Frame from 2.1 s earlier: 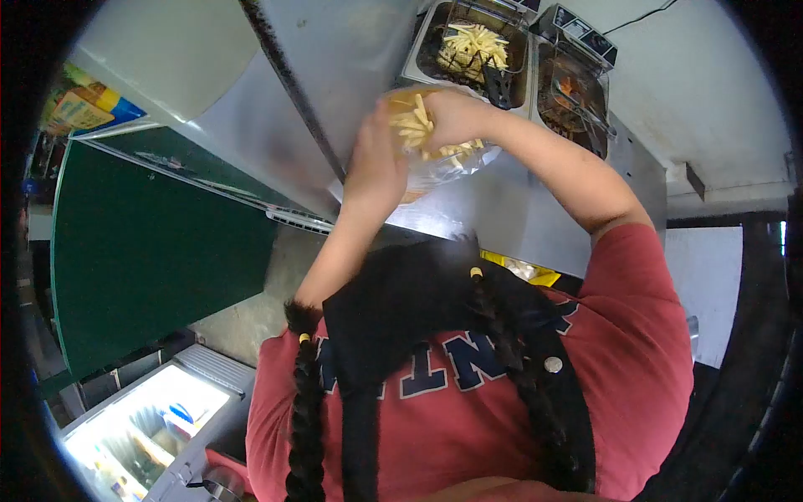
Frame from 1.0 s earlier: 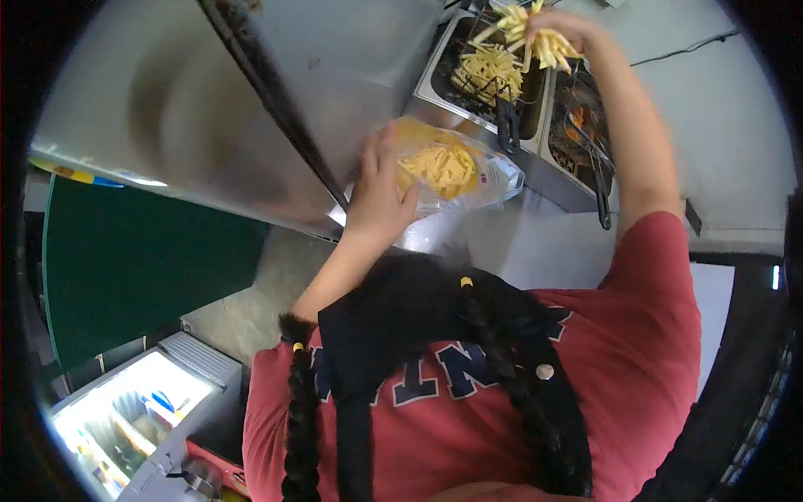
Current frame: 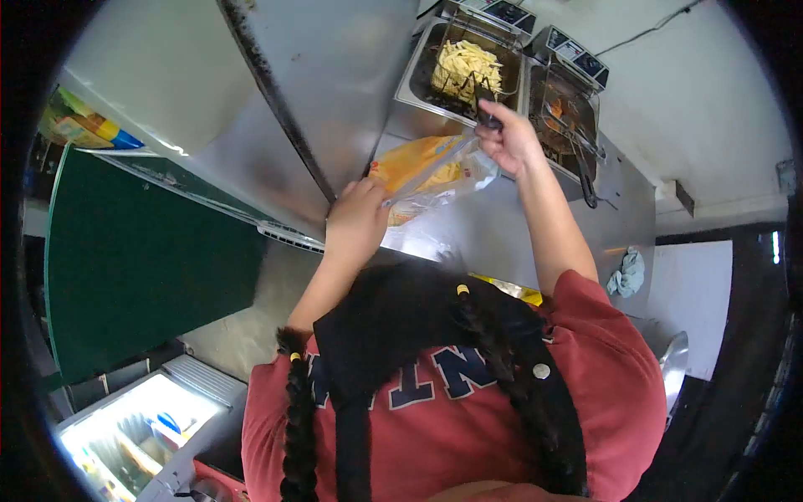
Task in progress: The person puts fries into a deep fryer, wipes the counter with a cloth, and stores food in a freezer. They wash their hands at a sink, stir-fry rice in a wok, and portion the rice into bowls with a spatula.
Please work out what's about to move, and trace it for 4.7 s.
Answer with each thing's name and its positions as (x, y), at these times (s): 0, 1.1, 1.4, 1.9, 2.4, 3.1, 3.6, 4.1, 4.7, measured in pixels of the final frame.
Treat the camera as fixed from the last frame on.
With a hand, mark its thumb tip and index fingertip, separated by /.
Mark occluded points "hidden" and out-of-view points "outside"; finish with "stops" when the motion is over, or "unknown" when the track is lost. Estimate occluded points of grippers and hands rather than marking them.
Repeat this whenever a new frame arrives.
plastic bag of frozen fries: (427, 173) (417, 178) (417, 178) (419, 180) (395, 159) (382, 171) stops
wire fryer basket with black handle: (468, 69) (461, 86) (463, 84) stops
light blue cloth: (626, 272) (626, 272) (626, 272) (626, 272) (626, 272) (626, 272) (632, 270) (538, 258) (478, 310)
left hand: (382, 204)/(385, 191) (378, 209)/(378, 203) (380, 211)/(379, 202) (393, 211)/(381, 202) (380, 182)/(377, 172) (421, 212)/(426, 182) (468, 274)/(482, 265) (482, 289)/(481, 268) (478, 289)/(453, 265)
right hand: (482, 100)/(488, 111) (465, 133)/(455, 139) (463, 132)/(456, 138) (471, 124)/(460, 133) (407, 166)/(416, 138) (500, 241)/(502, 220) (626, 268)/(640, 266) (528, 274)/(531, 263) (504, 326)/(510, 309)

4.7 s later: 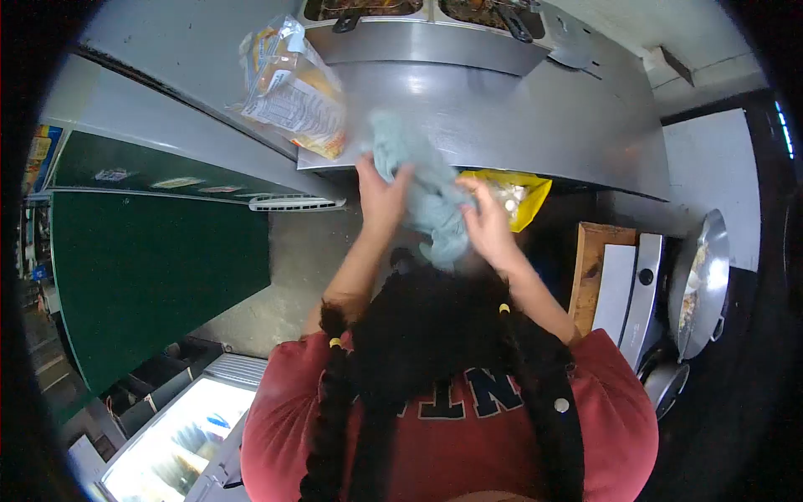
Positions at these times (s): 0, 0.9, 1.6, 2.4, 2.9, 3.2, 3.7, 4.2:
light blue cloth: (420, 188) (516, 100) (620, 102) (617, 60) (629, 72) (641, 110) (684, 122) (640, 60)
left hand: (409, 162)/(376, 147) (534, 92)/(506, 77) (627, 95)/(611, 79) (570, 97)/(575, 95) (555, 107)/(558, 103) (545, 128)/(546, 122) (519, 141)/(520, 134) (446, 300)/(431, 298)
right hand: (461, 202)/(460, 178) (607, 173)/(604, 164) (627, 126)/(639, 116) (611, 46)/(610, 33) (642, 70)/(644, 67) (662, 120)/(666, 127) (710, 128)/(717, 127) (597, 12)/(593, 5)

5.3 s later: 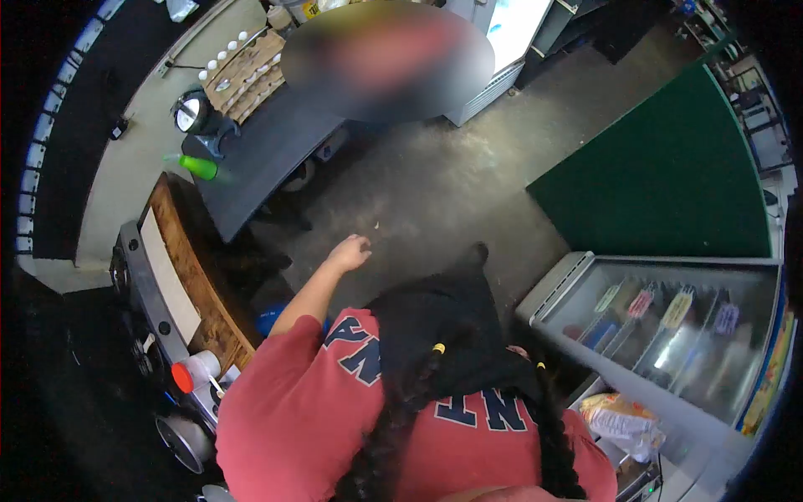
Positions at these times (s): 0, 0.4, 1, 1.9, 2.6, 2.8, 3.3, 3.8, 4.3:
red-handled scissors: hidden hidden (379, 44) (389, 41) (389, 24) (387, 46) (387, 47) (387, 47) hidden
clear bag of beige food: hidden hidden (377, 31) (375, 33) (332, 16) (342, 6) (479, 21) (624, 123) (611, 114)
glass freezer door: (665, 329) (665, 329) (665, 329) (665, 329) (665, 329) (665, 329) (665, 329) (719, 292) (719, 265)
left hand: (369, 251)/(368, 242) (396, 176)/(394, 170) (353, 70)/(352, 71) (367, 34)/(367, 32) (312, 27)/(313, 24) (321, 15)/(322, 13) (463, 21)/(469, 20) (613, 108)/(615, 110) (603, 104)/(604, 106)
right hand: (499, 325)/(496, 320) (533, 260)/(533, 254) (458, 63)/(457, 63) (404, 43)/(404, 39) (400, 29)/(400, 22) (395, 46)/(397, 40) (579, 73)/(582, 73) unknown

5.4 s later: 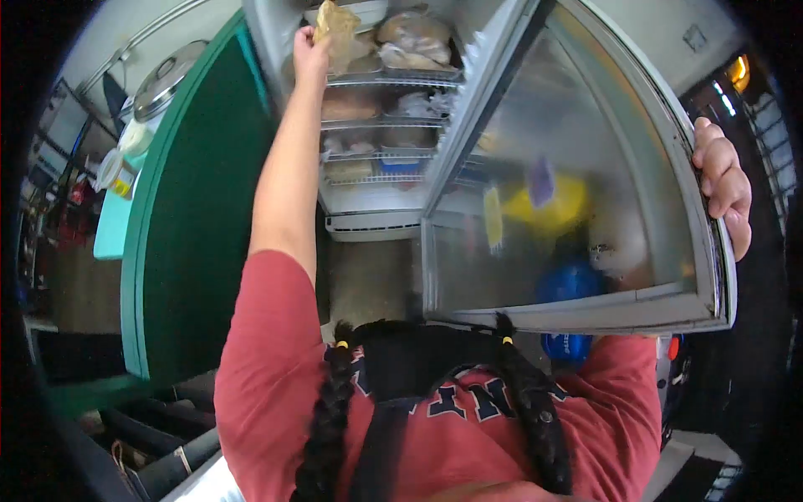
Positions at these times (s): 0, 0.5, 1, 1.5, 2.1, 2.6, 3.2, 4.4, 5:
clear bag of beige food: (335, 33) (354, 57) hidden hidden hidden hidden hidden hidden hidden
glass freezer door: (577, 188) (517, 191) (321, 211) outside outside outside hidden hidden hidden
plastic tub of brown broth: (118, 174) (118, 174) (118, 174) (118, 174) (118, 174) (118, 174) (118, 174) (103, 166) (59, 224)
left hand: (332, 31)/(318, 24) (351, 79)/(331, 76) (316, 388)/(315, 389) (302, 440)/(303, 440) (225, 471)/(233, 462) (157, 394)/(163, 395) (155, 353)/(158, 354) (82, 174)/(90, 174) (41, 226)/(47, 229)
right hand: (730, 216)/(712, 201) (720, 229)/(696, 216) outside outside (124, 385)/(121, 370) (109, 397)/(109, 392) (102, 242)/(101, 234) (95, 142)/(100, 150) (56, 217)/(60, 216)

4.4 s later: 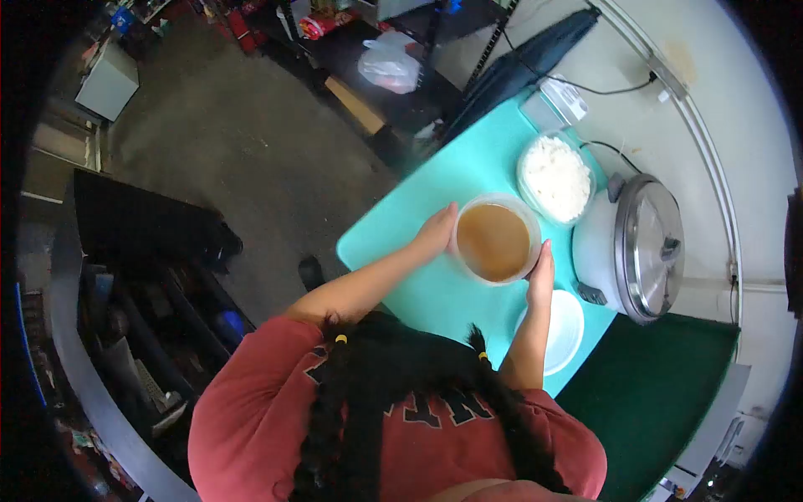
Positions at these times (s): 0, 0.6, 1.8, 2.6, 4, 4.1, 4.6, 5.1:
plastic tub of brown broth: (494, 240) (264, 148) (354, 28) hidden hidden hidden hidden hidden
left hand: (450, 201)/(461, 216) (210, 110)/(226, 130) (321, 27)/(328, 21) (182, 126)/(183, 136) (127, 107)/(128, 111) (127, 106)/(127, 110) (128, 53)/(128, 56) outside
right hand: (547, 238)/(528, 240) (279, 152)/(287, 148) (367, 17)/(371, 15) (272, 37)/(275, 38) (176, 26)/(178, 25) (176, 22)/(177, 22) (175, 19)/(177, 19) outside

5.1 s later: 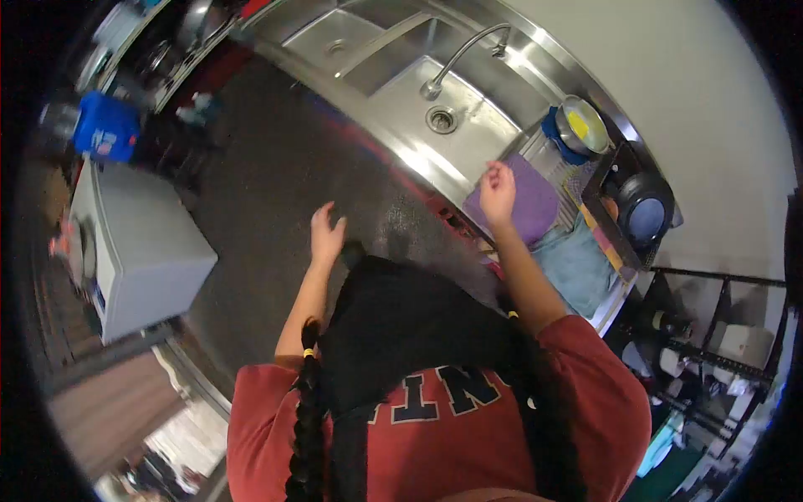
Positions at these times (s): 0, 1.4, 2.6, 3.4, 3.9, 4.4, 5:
left hand: (343, 216)/(331, 200) (487, 56)/(482, 57) (446, 47)/(440, 29) (563, 291)/(571, 273) (581, 436)/(587, 435) (588, 410)/(588, 407) (625, 431)/(625, 431)
right hand: (486, 174)/(488, 163) (418, 113)/(422, 117) (336, 391)/(342, 385) (389, 418)/(384, 414) (437, 431)/(425, 432) (493, 496)/(490, 495) (551, 483)/(544, 480)

